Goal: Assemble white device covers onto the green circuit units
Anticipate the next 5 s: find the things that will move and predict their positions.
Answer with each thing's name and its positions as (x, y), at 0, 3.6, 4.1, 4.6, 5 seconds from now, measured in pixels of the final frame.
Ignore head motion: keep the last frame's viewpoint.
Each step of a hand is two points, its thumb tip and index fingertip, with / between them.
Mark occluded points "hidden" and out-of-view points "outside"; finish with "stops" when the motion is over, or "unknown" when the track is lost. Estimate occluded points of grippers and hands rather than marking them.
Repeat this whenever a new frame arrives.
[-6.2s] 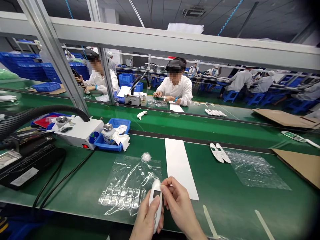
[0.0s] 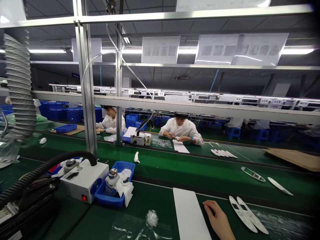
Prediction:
white thermometer body with green circuit board: (253, 175) (219, 170) (214, 174) (182, 200) outside
white thermometer cover with buttons: (280, 186) (227, 170) (218, 173) (171, 196) outside
right hand: (205, 204)/(203, 206) (218, 173)/(223, 173) (216, 177)/(219, 176) (185, 209)/(183, 207) outside

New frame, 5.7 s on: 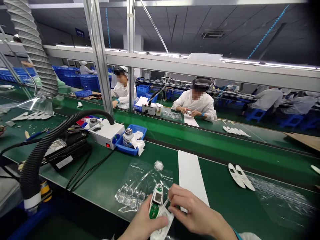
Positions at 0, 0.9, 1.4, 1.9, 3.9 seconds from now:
white thermometer body with green circuit board: (157, 201) (144, 207) (117, 215) (115, 211) (29, 239)
white thermometer cover with buttons: (162, 225) (155, 221) (130, 220) (128, 218) hidden
left hand: (169, 218)/(164, 198) (157, 221)/(153, 205) (131, 218)/(129, 222) (129, 215)/(125, 216) (20, 225)/(43, 224)
right hand: (171, 207)/(175, 217) (166, 170)/(166, 177) (156, 180)/(154, 184) (150, 197)/(150, 204) unknown

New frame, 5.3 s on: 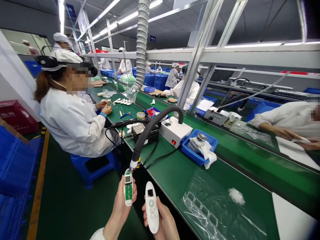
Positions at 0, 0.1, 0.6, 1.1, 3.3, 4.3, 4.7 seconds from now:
white thermometer body with green circuit board: (129, 187) (134, 195) (151, 211) (161, 218) hidden outside outside
white thermometer cover with buttons: (151, 207) (157, 214) (174, 231) (177, 234) hidden outside outside
left hand: (128, 176)/(135, 182) (133, 181)/(140, 187) (150, 196)/(156, 195) (167, 208)/(165, 204) unknown
right hand: (156, 195)/(145, 202) (164, 204)/(151, 209) (183, 226)/(164, 228) (185, 233)/(169, 221) outside outside outside

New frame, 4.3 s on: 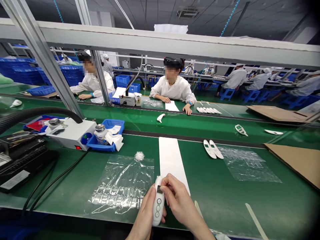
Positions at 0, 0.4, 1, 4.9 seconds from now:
white thermometer body with green circuit board: (158, 200) (155, 201) (153, 200) (110, 107)
white thermometer cover with buttons: (159, 204) (156, 205) (152, 205) (110, 106)
right hand: (163, 185)/(163, 193) (162, 185)/(162, 192) (160, 185)/(158, 181) (178, 143)/(175, 141)

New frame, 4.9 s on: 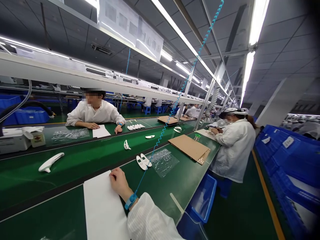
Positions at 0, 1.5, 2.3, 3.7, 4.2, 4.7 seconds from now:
white thermometer body with green circuit board: (127, 145) outside outside hidden hidden hidden
white thermometer cover with buttons: (150, 137) (150, 137) (150, 137) (126, 145) outside hidden
right hand: (112, 176)/(107, 177) outside (47, 239)/outside (114, 152)/(116, 148) outside outside

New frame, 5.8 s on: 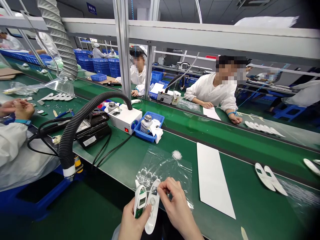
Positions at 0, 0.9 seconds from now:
white thermometer body with green circuit board: (141, 201) (100, 206)
white thermometer cover with buttons: (152, 207) (119, 206)
left hand: (153, 202)/(151, 202) (97, 195)/(109, 193)
right hand: (160, 187)/(161, 197) (121, 197)/(123, 202)

